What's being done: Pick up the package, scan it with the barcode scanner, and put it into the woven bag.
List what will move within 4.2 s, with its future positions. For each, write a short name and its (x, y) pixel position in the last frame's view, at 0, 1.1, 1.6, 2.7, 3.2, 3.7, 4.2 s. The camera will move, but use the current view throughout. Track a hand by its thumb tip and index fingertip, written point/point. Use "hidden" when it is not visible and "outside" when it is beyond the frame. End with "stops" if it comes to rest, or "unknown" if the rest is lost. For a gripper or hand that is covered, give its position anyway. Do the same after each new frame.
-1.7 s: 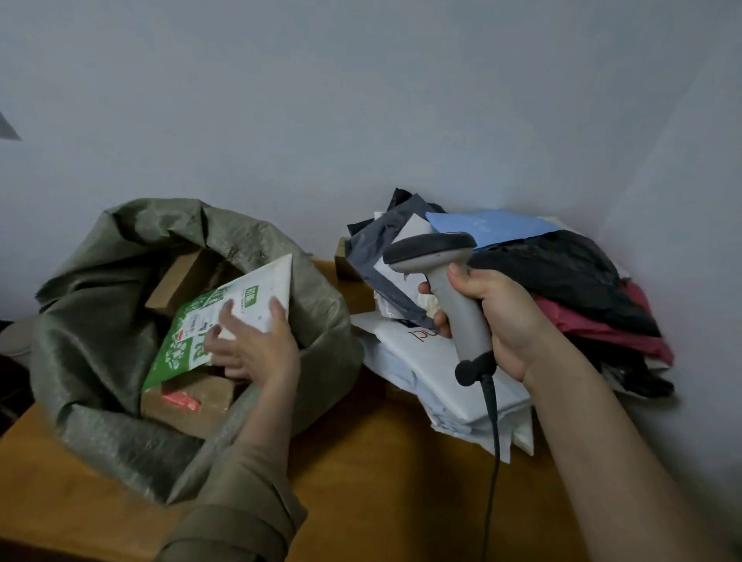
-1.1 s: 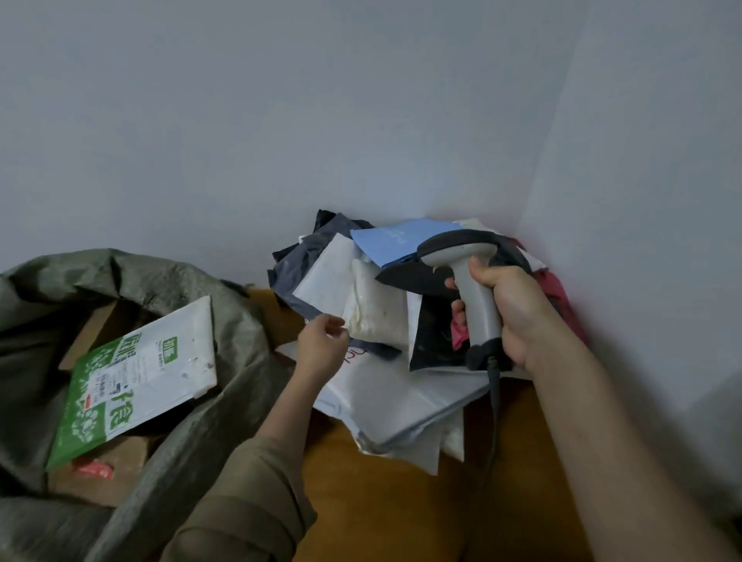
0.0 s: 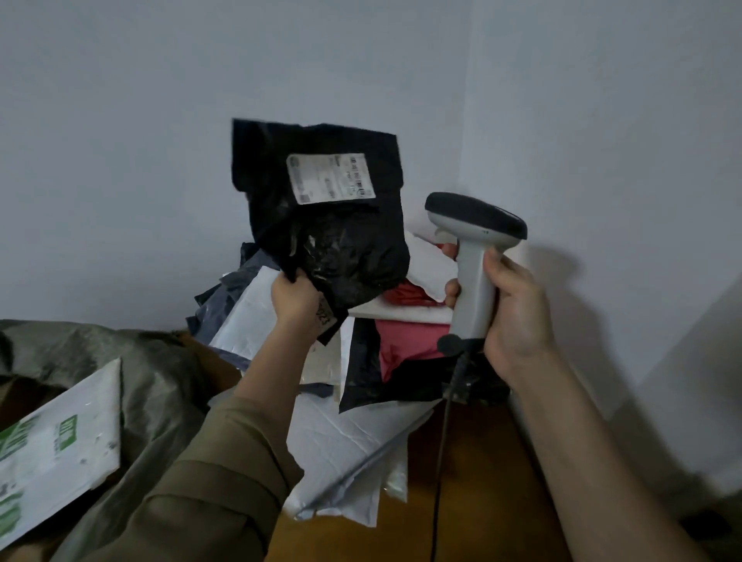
gray barcode scanner: (475, 267) (411, 343) (407, 353) (344, 366) (317, 390) (308, 368) (324, 355)
black plastic mailer: (325, 214) (336, 358) (308, 332) (205, 345) (269, 409) (230, 360) (231, 355)
left hand: (296, 271)/(308, 272) (276, 378)/(233, 367) (246, 347)/(247, 348) (188, 404)/(175, 400) (238, 433)/(244, 425) (205, 404)/(201, 385) (197, 402)/(191, 384)
right hand: (481, 247)/(455, 239) (397, 317)/(386, 330) (394, 332)/(383, 343) (325, 339)/(316, 366) (293, 363)/(292, 385) (283, 346)/(279, 373) (307, 327)/(299, 364)

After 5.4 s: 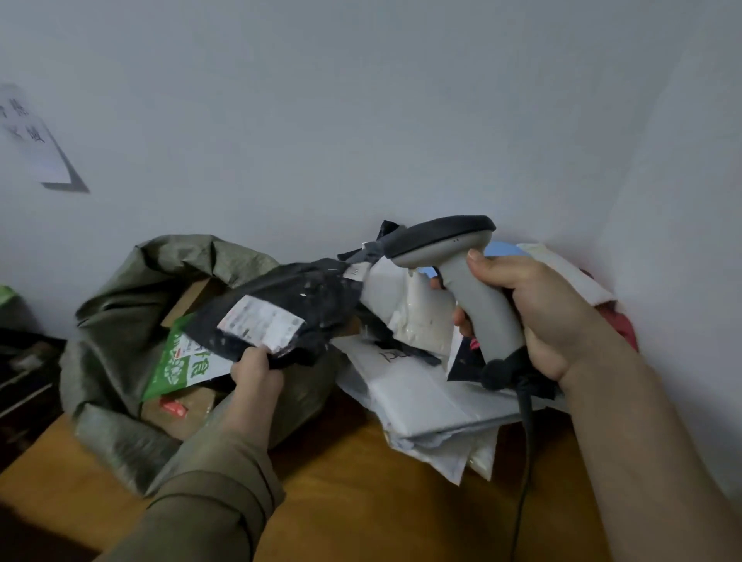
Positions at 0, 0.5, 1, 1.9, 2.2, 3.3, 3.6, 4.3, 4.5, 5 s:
gray barcode scanner: (470, 287) (335, 299) (426, 290) (612, 303) (570, 291) (477, 335) (451, 319) (505, 297) (510, 302) (517, 304)
black plastic mailer: (278, 311) (209, 337) (200, 335) stops
blue padded mailer: (501, 249) (501, 249) (501, 249) (455, 251) (406, 239) (386, 348) (360, 333) (346, 334) stops
left hand: (272, 352)/(257, 349) (224, 351)/(201, 367) (301, 306)/(301, 293) (431, 254)/(433, 255) (404, 276)/(375, 265) (372, 372)/(362, 365) (347, 360)/(336, 356) (335, 359)/(324, 359) stops
right hand: (461, 252)/(434, 275) (328, 273)/(315, 287) (427, 265)/(410, 274) (612, 281)/(592, 284) (572, 271)/(554, 274) (467, 312)/(458, 335) (445, 300)/(435, 320) (500, 267)/(477, 301) (503, 272)/(479, 300) (512, 270)/(489, 309)

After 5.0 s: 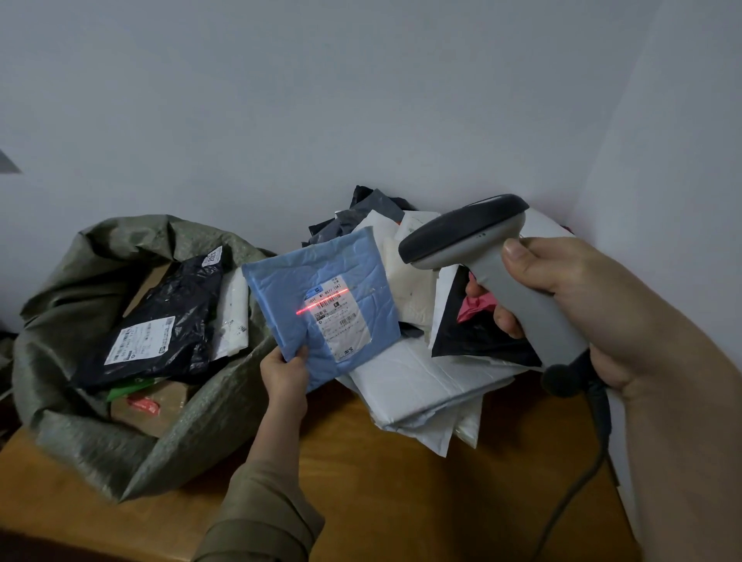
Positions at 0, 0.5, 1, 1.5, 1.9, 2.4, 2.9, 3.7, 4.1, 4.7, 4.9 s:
gray barcode scanner: (501, 278) (408, 302) (248, 304) (311, 282) (427, 285) (657, 271) (668, 257) (622, 259) (561, 267) (550, 286) (545, 290)
blue padded mailer: (323, 308) (198, 340) (158, 308) (147, 297) stops
small white bubble mailer: (545, 224) (545, 224) (545, 224) (545, 224) (545, 224) (545, 224) (545, 224) (430, 233) (386, 194) (421, 291) (428, 286)
left hand: (307, 341)/(306, 342) (214, 375)/(176, 381) (134, 328)/(97, 359) (141, 311)/(116, 297) (215, 291)/(206, 274) (453, 262)/(458, 244) (545, 257)/(542, 258) (461, 278)/(434, 274) (363, 205)/(346, 209) (377, 301)/(366, 313) (396, 306)/(393, 306)
right hand: (494, 240)/(470, 285) (401, 273)/(385, 303) (243, 279)/(231, 299) (283, 273)/(301, 274) (401, 269)/(408, 272) (617, 263)/(623, 268) (634, 257)/(639, 272) (588, 257)/(589, 264) (531, 266)/(536, 281) (521, 282)/(524, 292) (516, 284)/(522, 292)

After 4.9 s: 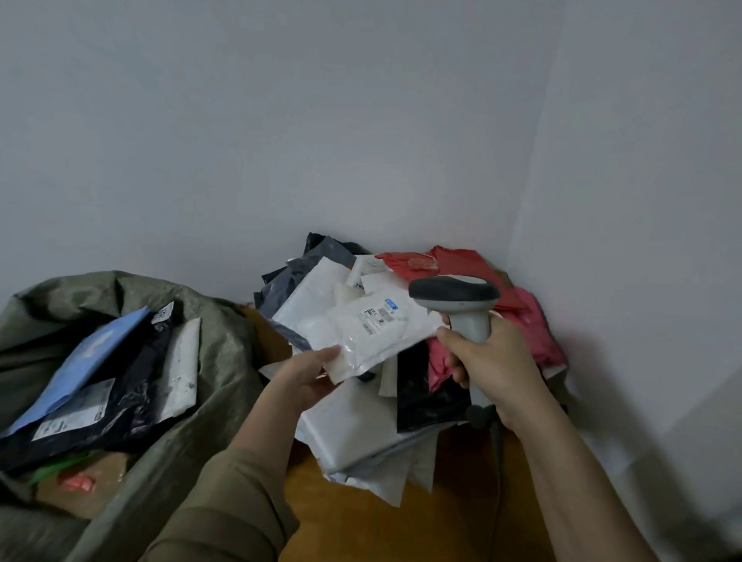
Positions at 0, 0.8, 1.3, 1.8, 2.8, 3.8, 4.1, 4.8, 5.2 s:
gray barcode scanner: (466, 330) (532, 320) (537, 308) (533, 314) (435, 316) (469, 295) (449, 293) (258, 344) (138, 380)
small white bubble mailer: (371, 330) (432, 299) (415, 309) (417, 282) (330, 318) (325, 319) (297, 325) (172, 350) (58, 380)
left hand: (343, 351)/(342, 351) (411, 337)/(402, 319) (347, 333)/(358, 328) (383, 283)/(310, 246) (319, 346)/(272, 317) (310, 344)/(280, 317) (287, 352)/(255, 322) (133, 379)/(95, 381) (51, 361)/(5, 396)
right hand: (440, 326)/(447, 333) (479, 316)/(497, 315) (486, 306)/(514, 298) (482, 308)/(495, 319) (431, 298)/(415, 317) (461, 272)/(442, 303) (441, 272)/(423, 300) (247, 317)/(237, 342) (127, 352)/(125, 373)

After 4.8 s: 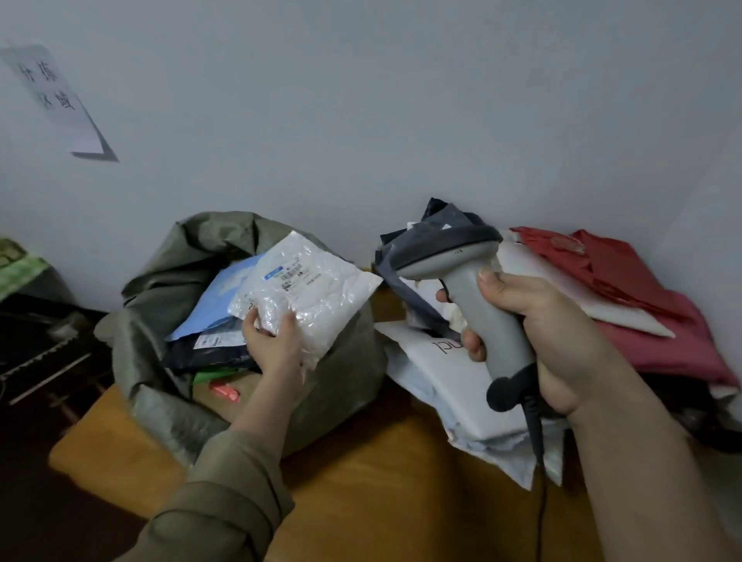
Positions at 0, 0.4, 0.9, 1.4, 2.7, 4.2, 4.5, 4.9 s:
gray barcode scanner: (473, 298) (337, 312) (425, 291) (684, 302) outside (678, 305) (661, 296) (676, 293)
small white bubble mailer: (304, 292) (207, 301) (204, 294) stops
red plastic mailer: (591, 264) (591, 264) (591, 264) (591, 264) (573, 247) (472, 324) (474, 329) (462, 320)
left hand: (290, 311)/(257, 307) (222, 282)/(180, 306) (244, 283)/(241, 267) (419, 266)/(420, 248) (533, 250)/(542, 243) (439, 323)/(433, 331) (449, 337)/(434, 332) (434, 341)/(423, 327)
right hand: (471, 268)/(443, 292) (333, 284)/(319, 304) (422, 266)/(405, 278) (689, 276)/(650, 288) outside (677, 283)/(646, 300) (663, 270)/(631, 289) (684, 259)/(645, 280)

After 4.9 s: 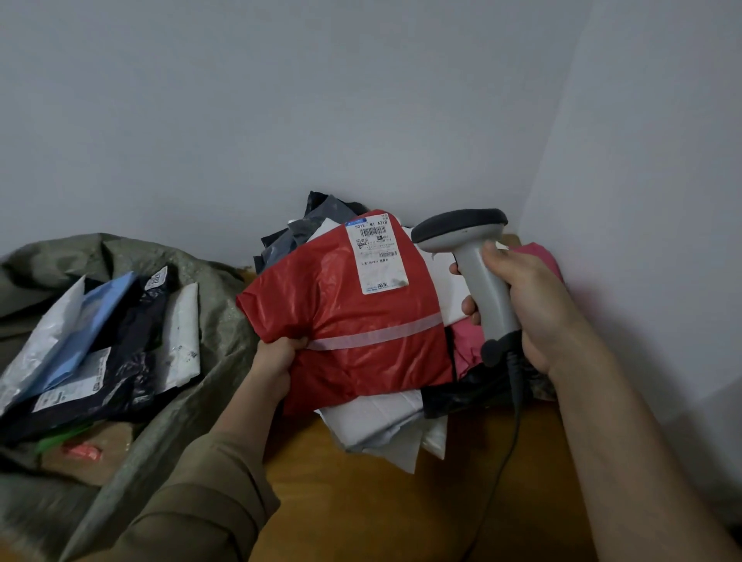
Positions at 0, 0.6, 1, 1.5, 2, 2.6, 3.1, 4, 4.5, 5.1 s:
gray barcode scanner: (478, 272) (494, 227) (478, 229) (307, 290) (160, 320) (203, 298) (487, 281) (593, 249) (510, 282) (450, 303)
red plastic mailer: (348, 315) (345, 309) (332, 305) (90, 342) (70, 318) (88, 336) stops
flat white plastic mailer: (438, 278) (438, 278) (438, 278) (438, 278) (438, 278) (438, 278) (438, 278) (416, 167) (374, 308) (315, 312)
left hand: (311, 345)/(302, 331) (309, 338)/(298, 326) (295, 336)/(288, 327) (75, 375)/(76, 373) outside (49, 346)/(14, 338) (324, 301)/(313, 279) (348, 223)/(348, 208) (323, 338)/(302, 342) (297, 349)/(286, 342)
right hand: (479, 239)/(453, 264) (497, 192)/(468, 231) (482, 192)/(447, 222) (301, 258)/(285, 285) (149, 289)/(140, 315) (199, 265)/(186, 292) (491, 251)/(464, 273) (605, 222)/(565, 233) (514, 254)/(486, 282) (448, 274)/(426, 301)

